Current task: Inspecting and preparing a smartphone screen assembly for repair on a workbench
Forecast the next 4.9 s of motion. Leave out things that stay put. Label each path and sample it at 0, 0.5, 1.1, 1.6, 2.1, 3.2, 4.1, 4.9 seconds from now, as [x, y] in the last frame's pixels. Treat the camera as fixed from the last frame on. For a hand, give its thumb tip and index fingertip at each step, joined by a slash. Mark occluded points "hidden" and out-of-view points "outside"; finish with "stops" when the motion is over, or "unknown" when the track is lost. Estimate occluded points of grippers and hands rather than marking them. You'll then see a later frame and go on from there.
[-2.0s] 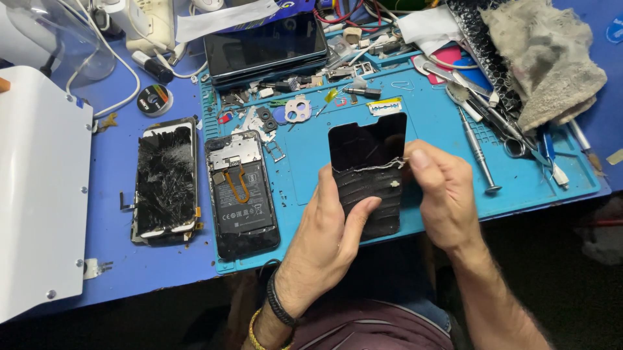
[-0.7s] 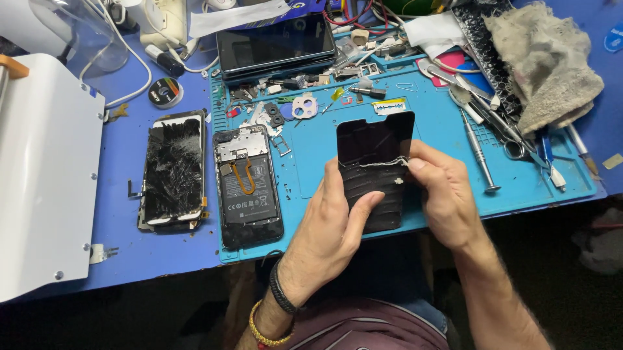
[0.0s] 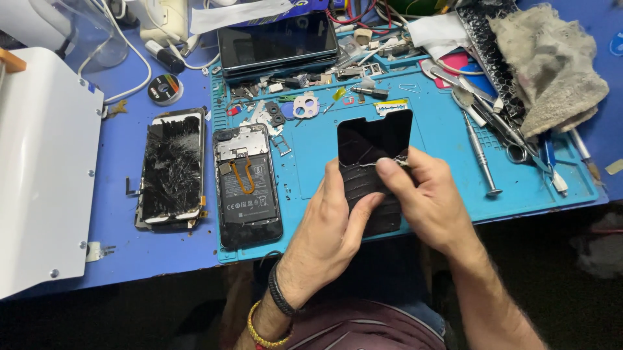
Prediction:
left hand: [376, 199]/[358, 167] [376, 197]/[357, 171] [374, 198]/[359, 168] [371, 195]/[354, 168] [370, 196]/[350, 178] [375, 195]/[355, 179] stops
right hand: [383, 164]/[379, 176] [403, 159]/[378, 177] [402, 164]/[375, 168] [402, 161]/[378, 179] [395, 155]/[389, 177] [400, 153]/[390, 179] [398, 157]/[393, 165] [420, 161]/[397, 174]

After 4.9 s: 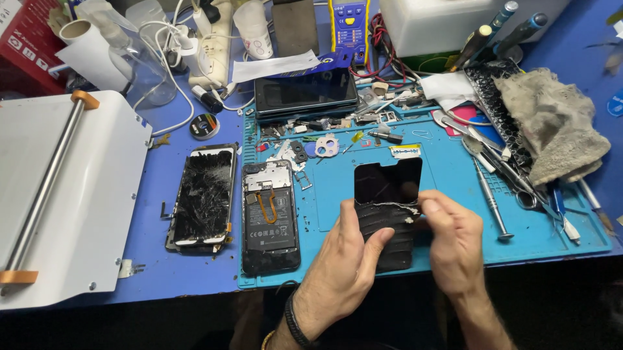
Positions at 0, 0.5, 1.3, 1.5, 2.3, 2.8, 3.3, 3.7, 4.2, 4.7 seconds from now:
left hand: [388, 234]/[371, 211] [386, 234]/[366, 212] [385, 231]/[367, 207] [385, 231]/[371, 208] [385, 231]/[368, 207] [385, 230]/[370, 198] [377, 216]/[365, 184] [405, 196]/[378, 197] [407, 207]/[382, 186] [382, 209]/[367, 177]
right hand: [431, 201]/[409, 211] [426, 195]/[416, 214] [428, 199]/[405, 204] [409, 200]/[409, 218] [420, 198]/[409, 209] [412, 201]/[408, 206] [413, 204]/[412, 210] [411, 205]/[411, 214] [423, 206]/[420, 220] [422, 203]/[423, 221]

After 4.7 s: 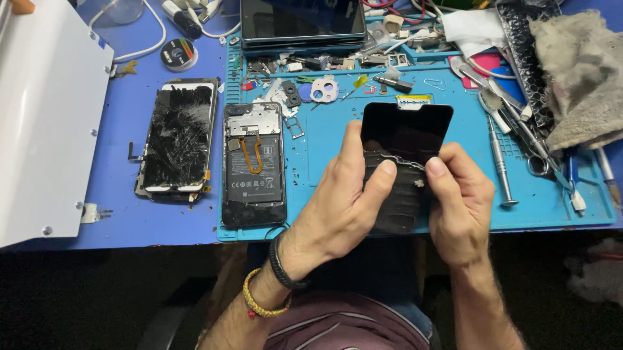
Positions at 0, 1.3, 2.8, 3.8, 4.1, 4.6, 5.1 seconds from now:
left hand: [389, 165]/[372, 127] [406, 166]/[389, 146] [398, 174]/[365, 130] [410, 172]/[378, 144] [390, 168]/[369, 157] [402, 169]/[374, 146] [387, 163]/[360, 117]

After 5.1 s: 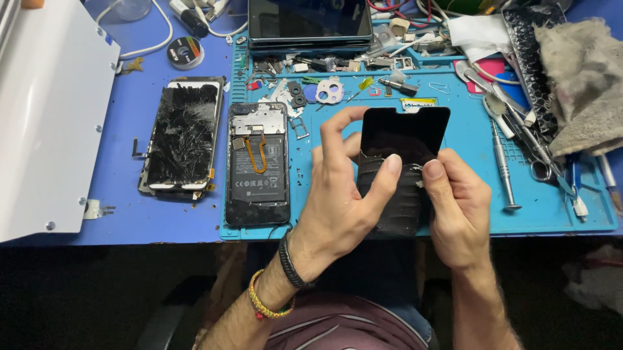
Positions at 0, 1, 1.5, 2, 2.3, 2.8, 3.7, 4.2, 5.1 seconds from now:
left hand: [396, 163]/[370, 118] [400, 165]/[373, 137] [400, 165]/[373, 141] [409, 170]/[379, 144] [392, 170]/[374, 145] [395, 168]/[373, 136] [415, 182]/[380, 145] [389, 173]/[377, 152] [393, 167]/[373, 164]
right hand: [431, 164]/[435, 194] [434, 162]/[437, 193] [434, 162]/[433, 191] [436, 163]/[422, 179] [435, 164]/[435, 191] [435, 163]/[432, 190] [437, 166]/[429, 187] [435, 163]/[434, 192] [432, 162]/[433, 192]

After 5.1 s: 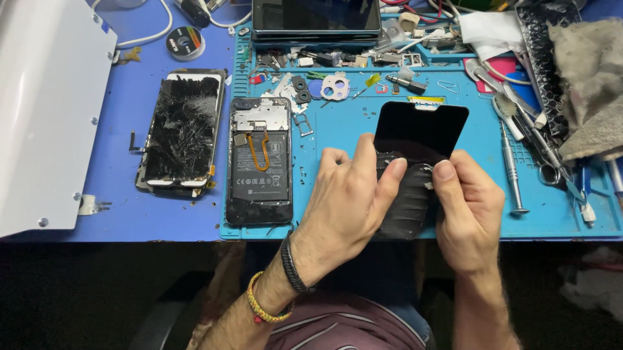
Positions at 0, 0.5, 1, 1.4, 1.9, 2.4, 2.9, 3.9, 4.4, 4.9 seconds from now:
left hand: [402, 169]/[381, 164] [413, 183]/[378, 166] [384, 177]/[377, 164] [393, 177]/[381, 171] [391, 174]/[382, 171] [393, 177]/[387, 161] [393, 176]/[387, 165] [393, 176]/[385, 175] [392, 172]/[384, 171] [389, 168]/[383, 172]
right hand: [443, 164]/[442, 195] [455, 170]/[444, 204] [401, 165]/[396, 148] [431, 170]/[406, 139] [426, 170]/[405, 136] [414, 171]/[405, 135] [406, 167]/[404, 145] [416, 165]/[404, 147] [414, 169]/[404, 151] [413, 172]/[401, 154]

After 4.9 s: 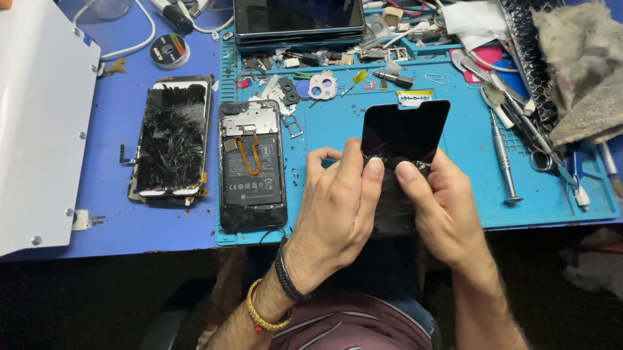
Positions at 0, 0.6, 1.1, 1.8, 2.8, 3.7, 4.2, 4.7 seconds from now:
right hand: [403, 167]/[391, 149] [414, 166]/[390, 145] [415, 164]/[394, 157] [425, 164]/[386, 156] [441, 154]/[394, 156] [407, 160]/[387, 160] [408, 161]/[386, 157] [414, 157]/[416, 188]

